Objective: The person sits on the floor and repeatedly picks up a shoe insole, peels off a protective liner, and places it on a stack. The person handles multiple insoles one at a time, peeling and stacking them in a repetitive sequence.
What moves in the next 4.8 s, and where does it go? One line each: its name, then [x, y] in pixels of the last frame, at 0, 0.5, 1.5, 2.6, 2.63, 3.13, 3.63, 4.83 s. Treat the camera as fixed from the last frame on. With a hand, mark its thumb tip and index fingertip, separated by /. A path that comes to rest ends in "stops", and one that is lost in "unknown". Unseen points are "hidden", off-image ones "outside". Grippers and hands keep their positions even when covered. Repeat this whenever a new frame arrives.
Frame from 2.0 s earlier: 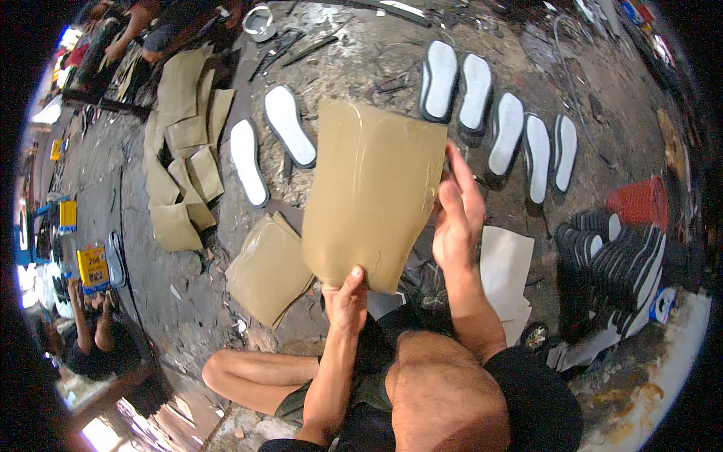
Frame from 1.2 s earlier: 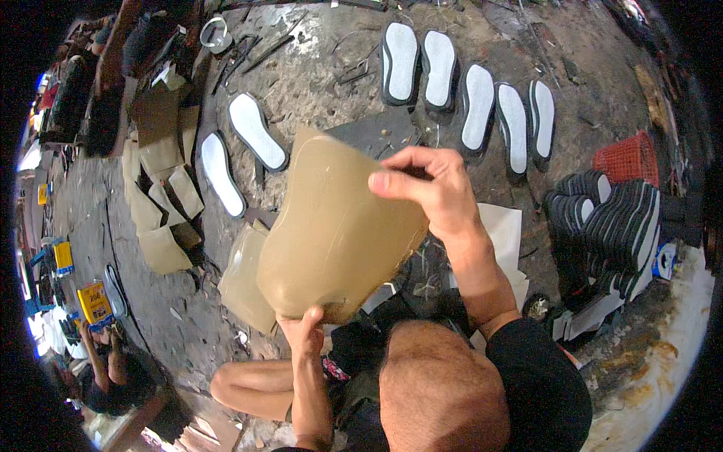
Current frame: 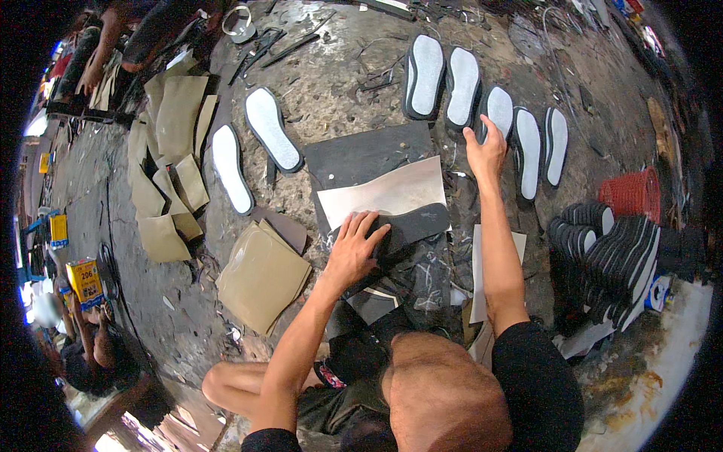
white insole with black base: [273, 129] [273, 129] [322, 152] [413, 210] [422, 221] [408, 206] [386, 194] [384, 193]
left hand: [372, 263]/[387, 226] [302, 169]/[282, 164] [334, 206]/[307, 183] [366, 243]/[368, 216] [375, 257]/[380, 231] [366, 239]/[362, 224] [341, 211]/[330, 201] [337, 209]/[328, 198]
right hand: [466, 130]/[483, 117] [374, 140]/[381, 119] [345, 198]/[350, 177] [461, 161]/[457, 129] [477, 172]/[467, 142] [467, 192]/[468, 175] [437, 179]/[442, 166] [435, 182]/[445, 170]

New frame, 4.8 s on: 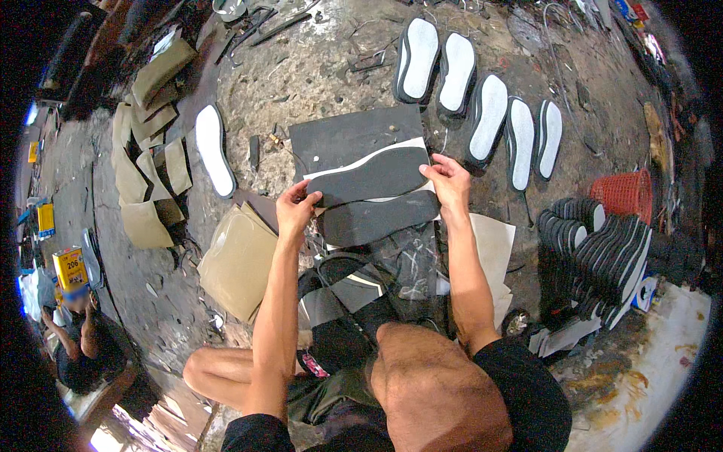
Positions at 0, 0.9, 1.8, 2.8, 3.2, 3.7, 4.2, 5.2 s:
tan sheet with white backing and attached sole: [376, 201] [314, 288] [342, 253] [342, 278] [332, 226] [237, 255] [237, 249] [237, 266]
white insole with black base: [368, 177] [276, 227] hidden hidden hidden hidden hidden hidden
stack of tan sheets: [235, 263] [235, 263] [235, 263] [235, 263] [235, 263] [226, 291] [214, 293] [235, 285]
off-white rectangular sheet: [493, 251] [493, 251] [493, 251] [493, 251] [493, 251] [493, 251] [493, 251] [414, 138]
left hand: [319, 193]/[310, 182] [212, 188]/[261, 175] [331, 269]/[294, 199] [317, 195]/[326, 209] [204, 238]/[192, 236] [213, 297]/[205, 282] [251, 301]/[226, 266] [214, 301]/[203, 297]
right hand: [422, 167]/[433, 156] [323, 257]/[326, 222] [345, 224]/[358, 188] [340, 219]/[345, 223] [348, 182]/[338, 185] [230, 270]/[221, 252] [248, 303]/[250, 270] [486, 141]/[481, 132]

